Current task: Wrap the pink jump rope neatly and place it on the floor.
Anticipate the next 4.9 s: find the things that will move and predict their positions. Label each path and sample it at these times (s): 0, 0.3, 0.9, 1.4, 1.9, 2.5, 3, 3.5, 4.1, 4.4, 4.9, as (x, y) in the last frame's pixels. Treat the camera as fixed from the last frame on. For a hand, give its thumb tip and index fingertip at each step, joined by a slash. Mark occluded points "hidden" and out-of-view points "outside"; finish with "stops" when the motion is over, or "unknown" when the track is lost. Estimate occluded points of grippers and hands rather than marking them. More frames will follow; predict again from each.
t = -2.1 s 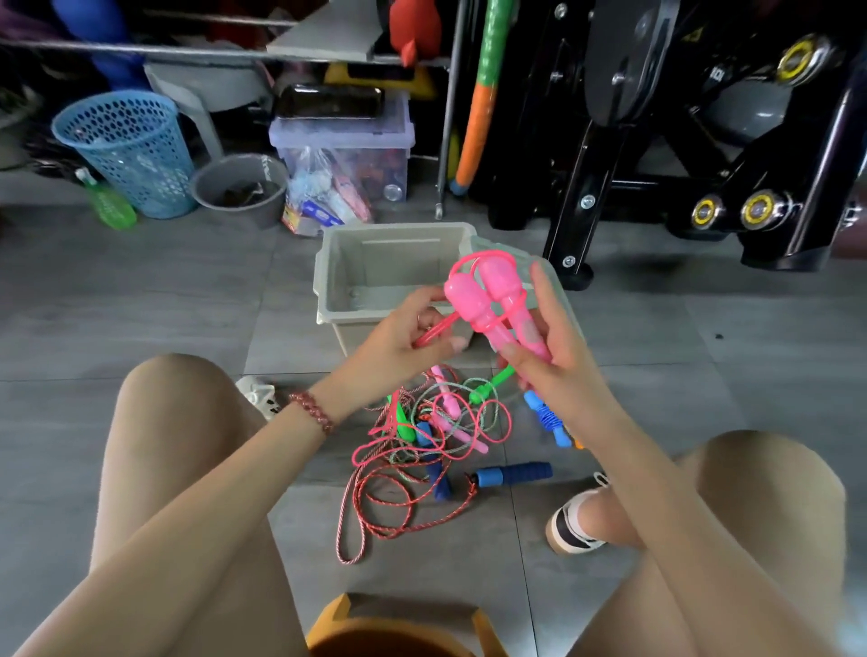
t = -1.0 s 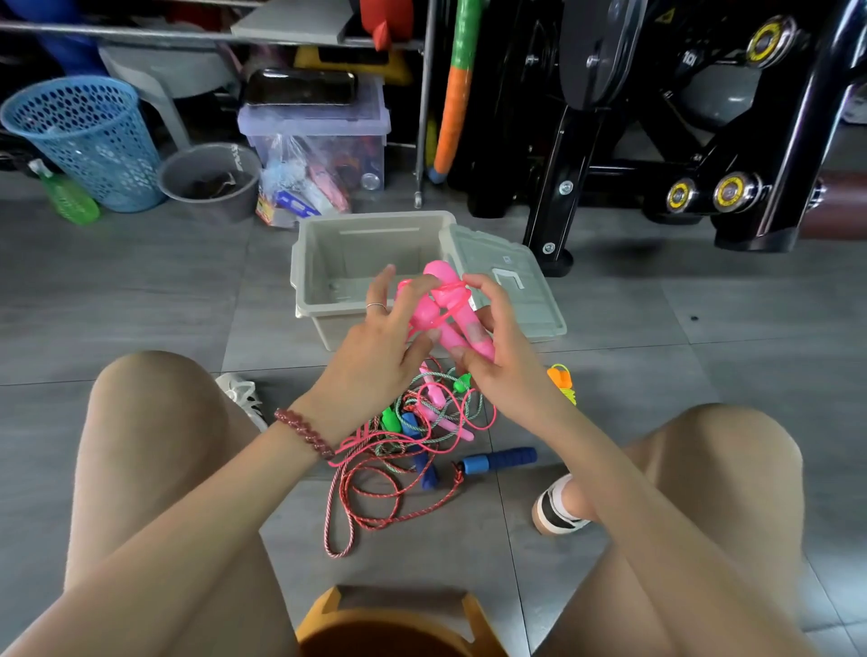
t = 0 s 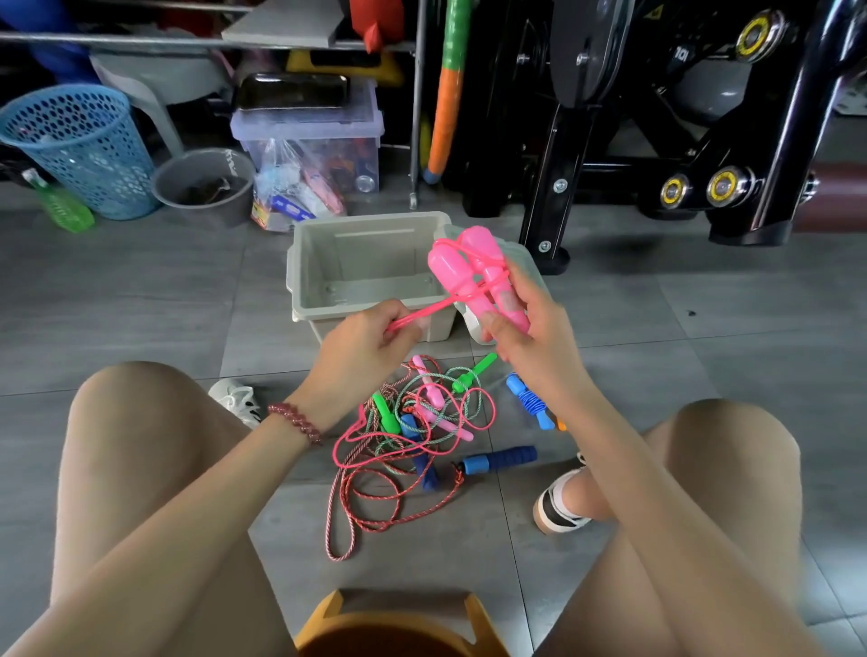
pink jump rope: (481, 284) (482, 284) (433, 291) (425, 313) (425, 307) (515, 253) (455, 318) (460, 294) (424, 315) stops
left hand: (423, 321)/(400, 346) (421, 319)/(406, 333) (423, 318)/(392, 322) (418, 308)/(404, 340) (412, 294)/(401, 326) (416, 313)/(401, 325) (469, 353)/(477, 324) (429, 328)/(437, 335) (436, 330)/(399, 245) (437, 333)/(422, 282) (425, 329)/(420, 285)
right hand: (486, 312)/(486, 257) (483, 308)/(500, 281) (447, 329)/(450, 292) (433, 352)/(440, 291) (432, 352)/(429, 295) (525, 286)/(538, 262) (490, 331)/(467, 323) (470, 323)/(482, 267) (447, 360)/(451, 278) (448, 355)/(467, 259) (457, 360)/(465, 271)

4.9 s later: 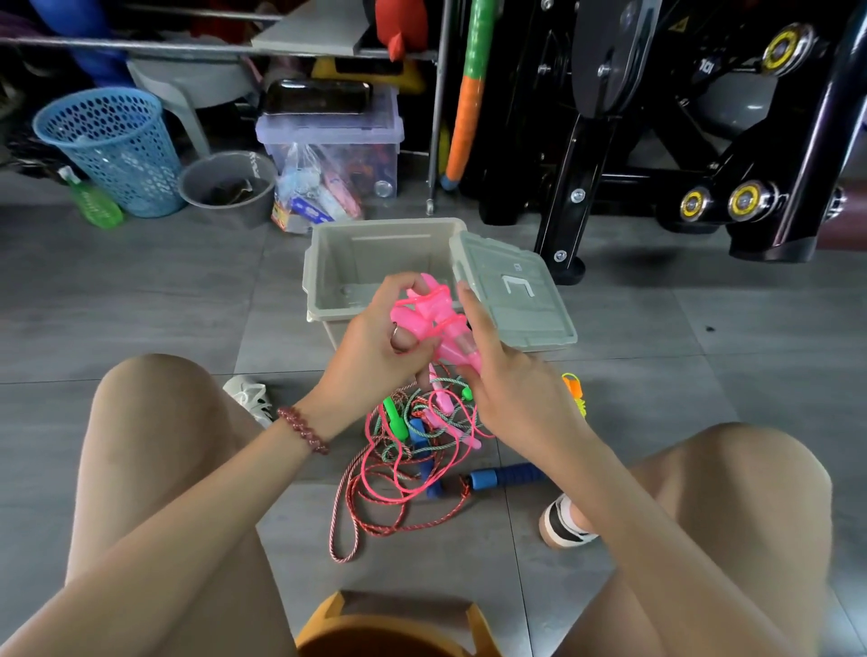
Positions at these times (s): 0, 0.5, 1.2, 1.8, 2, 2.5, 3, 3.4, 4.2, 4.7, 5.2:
pink jump rope: (438, 324) (433, 328) (419, 316) (465, 289) (473, 290) (453, 308) (435, 325) (432, 326) (523, 268) (446, 387) (444, 423)
left hand: (437, 335)/(434, 291) (444, 376)/(462, 378) (422, 315)/(422, 308) (398, 305)/(399, 323) (398, 307)/(401, 323) (442, 320)/(427, 259) (424, 311)/(431, 305) (422, 310)/(422, 309) (416, 309)/(399, 344) (443, 353)/(402, 349) (444, 364)/(426, 361)
right hand: (468, 367)/(478, 279) (466, 367)/(450, 280) (428, 352)/(434, 299) (477, 317)/(488, 262) (486, 316)/(501, 279) (466, 336)/(469, 278) (442, 362)/(446, 286) (439, 363)/(445, 306) (538, 298)/(546, 274) (471, 395)/(470, 375) (480, 436)/(475, 414)

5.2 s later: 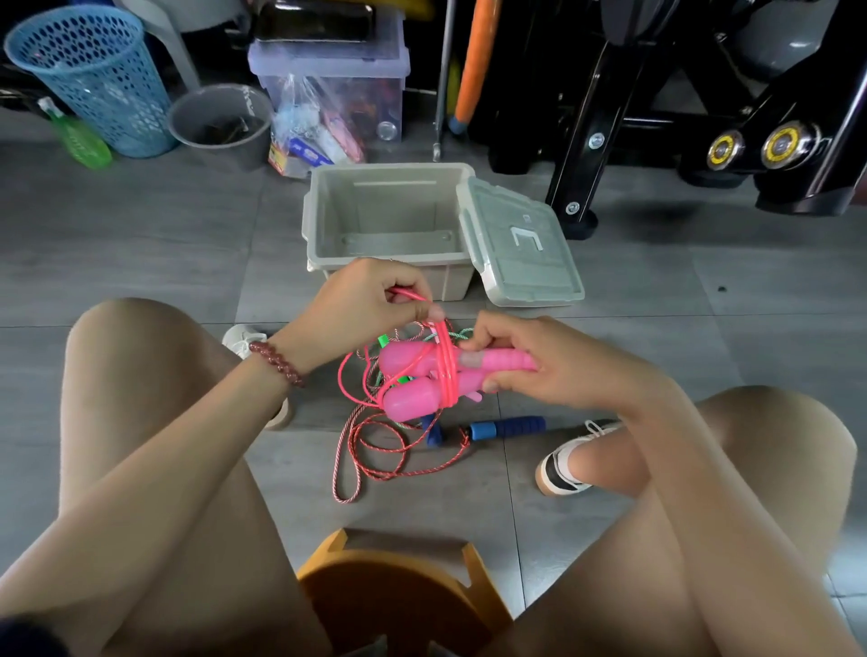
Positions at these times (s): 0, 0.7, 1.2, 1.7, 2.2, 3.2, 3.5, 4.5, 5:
pink jump rope: (446, 371) (567, 232) (524, 260) (443, 388) (522, 265) (528, 256) (472, 304) (471, 280) (567, 237)
left hand: (447, 310)/(428, 308) (428, 302)/(421, 319) (430, 303)/(436, 286) (454, 303)/(442, 308) (434, 330)/(412, 333) (428, 291)/(392, 303) (445, 284)/(404, 287) (440, 241)/(386, 269) (418, 261)/(409, 251)
right hand: (482, 385)/(478, 363) (568, 265)/(569, 238) (543, 285)/(558, 280) (472, 387)/(465, 371) (532, 304)/(533, 227) (541, 276)/(552, 276) (500, 317)/(497, 311) (491, 298)/(504, 295) (576, 266)/(586, 267)

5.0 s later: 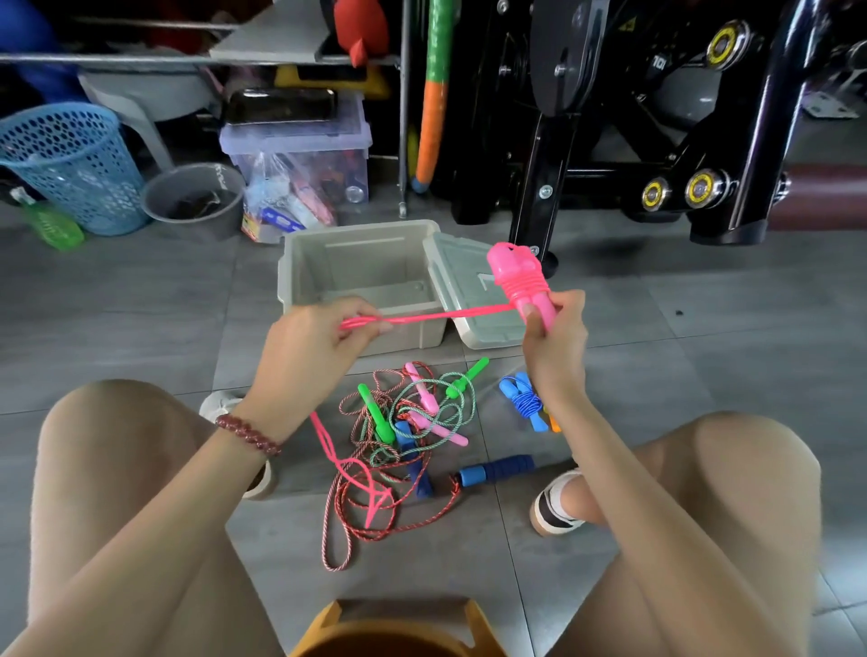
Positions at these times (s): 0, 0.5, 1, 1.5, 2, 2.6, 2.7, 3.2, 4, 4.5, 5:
pink jump rope: (523, 284) (518, 299) (494, 309) (385, 459) (429, 386) (544, 273) (536, 274) (470, 320) (399, 439) (395, 440) (483, 286)
left hand: (390, 319)/(381, 310) (395, 367)/(359, 390) (409, 337)/(384, 368) (409, 342)/(340, 344) (385, 326)/(333, 346) (389, 333)/(363, 360) (395, 348)/(359, 370) (403, 338)/(354, 362) (402, 328)/(344, 342) (399, 323)/(333, 332) (396, 335)/(365, 358)
right hand: (536, 308)/(546, 308) (532, 319)/(543, 318) (514, 324)/(523, 323) (427, 453)/(406, 431) (460, 406)/(431, 354) (547, 303)/(546, 282) (544, 305)/(547, 279) (497, 335)/(504, 325) (448, 429)/(438, 410) (438, 429)/(436, 412) (521, 310)/(525, 308)

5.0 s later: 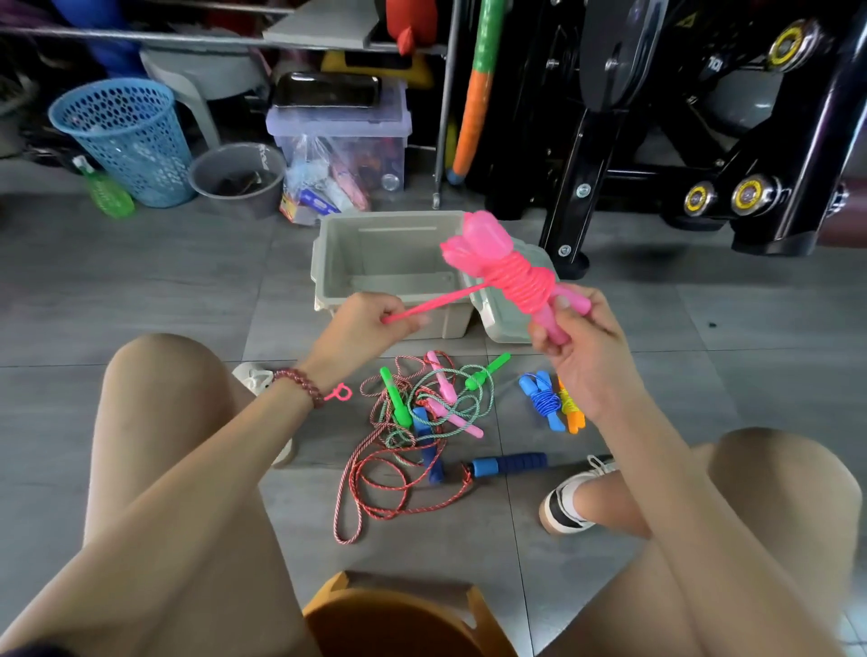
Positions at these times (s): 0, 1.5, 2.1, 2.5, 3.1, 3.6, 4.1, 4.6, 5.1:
pink jump rope: (516, 275) (444, 393) (541, 265) (481, 313) (470, 351) (524, 264) (489, 285) (429, 295) (467, 300)
left hand: (426, 318)/(394, 337) (463, 342)/(447, 336) (435, 319)/(432, 338) (464, 365)/(442, 361) (428, 306)/(428, 306) (446, 315)/(451, 331) (456, 328)/(466, 346) (452, 301)/(435, 339) (472, 322)/(469, 324)
right hand: (552, 302)/(556, 299) (482, 377)/(476, 367) (572, 292)/(581, 286) (522, 322)/(523, 313) (500, 340)/(507, 326) (556, 295)/(562, 292) (533, 308)/(529, 305) (467, 352)/(453, 342) (459, 326)/(470, 279)

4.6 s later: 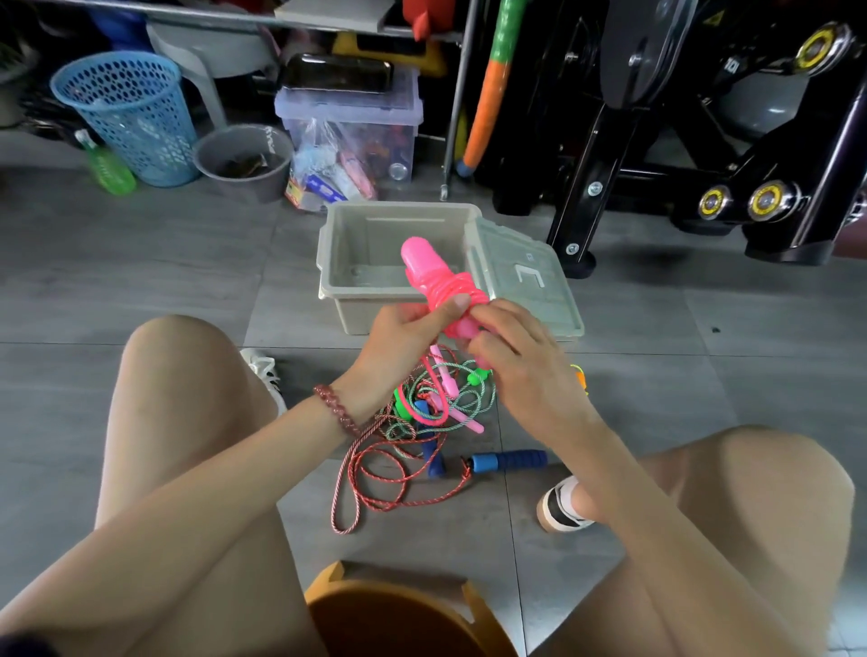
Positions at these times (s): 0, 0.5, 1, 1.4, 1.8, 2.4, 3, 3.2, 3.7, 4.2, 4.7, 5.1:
pink jump rope: (446, 289) (485, 295) (503, 283) (508, 294) (493, 306) (484, 286) (490, 295) (483, 298) (472, 292) (487, 265) (573, 354) (570, 359)
left hand: (471, 296)/(450, 334) (490, 319)/(485, 320) (506, 313)/(484, 293) (476, 313)/(464, 306) (460, 322)/(466, 314) (476, 303)/(457, 283) (470, 331)/(476, 290) (460, 304)/(466, 284) (460, 283)/(482, 265) (463, 264)/(470, 262) (565, 347)/(558, 347) (568, 353)/(571, 351)
right hand: (482, 348)/(468, 338) (476, 322)/(490, 274) (494, 319)/(527, 270) (506, 331)/(542, 301) (493, 341)/(519, 310) (475, 344)/(498, 282) (479, 351)/(503, 265) (465, 356)/(494, 265) (446, 345)/(487, 255) (475, 319)/(497, 242) (546, 406)/(581, 352) (586, 373)/(591, 365)

